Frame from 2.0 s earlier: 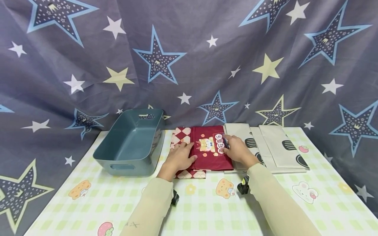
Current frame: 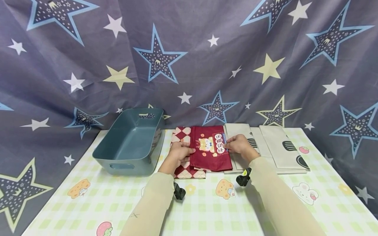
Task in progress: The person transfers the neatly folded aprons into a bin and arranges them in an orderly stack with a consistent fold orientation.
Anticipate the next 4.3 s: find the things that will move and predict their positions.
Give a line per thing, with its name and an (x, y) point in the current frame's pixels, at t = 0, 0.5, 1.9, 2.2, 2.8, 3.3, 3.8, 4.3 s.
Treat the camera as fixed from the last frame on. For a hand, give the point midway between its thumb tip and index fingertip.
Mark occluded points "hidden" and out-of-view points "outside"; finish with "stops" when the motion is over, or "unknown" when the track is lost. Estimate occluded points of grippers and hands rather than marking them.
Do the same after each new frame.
dark red apron with cartoon dog: (209, 147) (209, 148) (208, 145) (208, 144) (207, 142) (206, 139) (203, 137) (202, 135)
left hand: (189, 147) (191, 146) (189, 144) (188, 143) (186, 140) (185, 139) (183, 137) (181, 135)
right hand: (220, 144) (220, 145) (219, 141) (219, 140) (218, 137) (217, 134) (215, 132) (214, 130)

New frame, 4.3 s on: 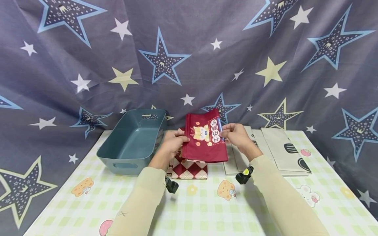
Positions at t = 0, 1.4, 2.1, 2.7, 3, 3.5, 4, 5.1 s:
dark red apron with cartoon dog: (204, 136) (193, 129) (185, 129) (176, 129) (172, 129) (165, 129) (158, 129) (144, 131)
left hand: (184, 135) (172, 129) (163, 129) (156, 128) (151, 128) (144, 127) (136, 128) (125, 128)
right hand: (216, 131) (206, 124) (198, 125) (191, 125) (187, 125) (180, 125) (172, 125) (159, 126)

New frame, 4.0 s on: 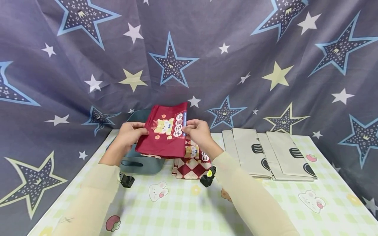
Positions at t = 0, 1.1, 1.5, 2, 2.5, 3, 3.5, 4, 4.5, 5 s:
dark red apron with cartoon dog: (165, 129) (149, 131) (143, 131) (136, 132) (137, 132) (138, 135) (139, 147) stops
left hand: (144, 128) (134, 127) (130, 127) (126, 128) (124, 127) (122, 125) (120, 125) (122, 127) (127, 126) (135, 127)
right hand: (179, 126) (166, 126) (162, 126) (156, 127) (156, 126) (158, 124) (160, 124) (164, 123) (171, 123) (183, 125)

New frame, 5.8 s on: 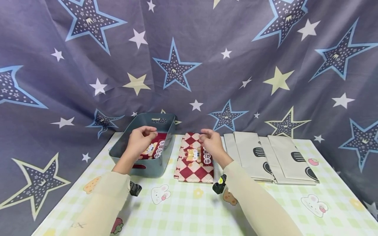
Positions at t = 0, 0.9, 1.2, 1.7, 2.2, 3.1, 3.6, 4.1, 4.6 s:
left hand: (152, 131) (167, 132) (171, 132) (180, 134) (185, 140) (184, 151) (183, 153) (184, 159) (184, 160)
right hand: (197, 134) (204, 137) (204, 139) (206, 140) (207, 141) (208, 145) (207, 149) (206, 151) (205, 152)

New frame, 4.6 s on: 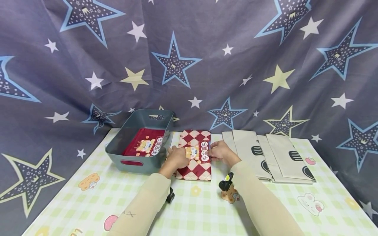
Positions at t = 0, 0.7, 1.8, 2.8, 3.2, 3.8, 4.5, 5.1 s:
red and cream diamond-patterned apron: (195, 154) (196, 153) (200, 152) (204, 151) (205, 151) (206, 150) (205, 148) (207, 144)
left hand: (182, 158) (181, 156) (182, 149) (186, 146) (186, 145) (187, 146) (188, 143) (187, 139)
right hand: (203, 151) (203, 148) (206, 146) (209, 145) (210, 143) (212, 143) (213, 142) (215, 140)

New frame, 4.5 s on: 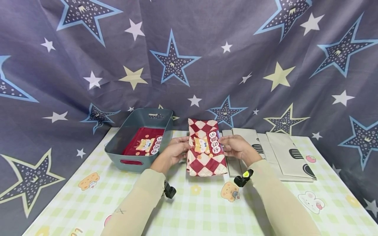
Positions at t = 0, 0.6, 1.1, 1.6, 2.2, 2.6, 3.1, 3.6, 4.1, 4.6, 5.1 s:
red and cream diamond-patterned apron: (205, 147) (206, 143) (205, 139) (203, 137) (200, 136) (197, 135) (191, 135) (186, 133) (180, 132) (173, 132) (166, 131)
left hand: (187, 142) (187, 138) (186, 135) (184, 133) (180, 131) (177, 131) (171, 129) (166, 127) (160, 126) (153, 125) (146, 125)
right hand: (213, 141) (215, 139) (215, 136) (214, 134) (211, 132) (208, 132) (203, 132) (198, 130) (193, 129) (186, 129) (179, 129)

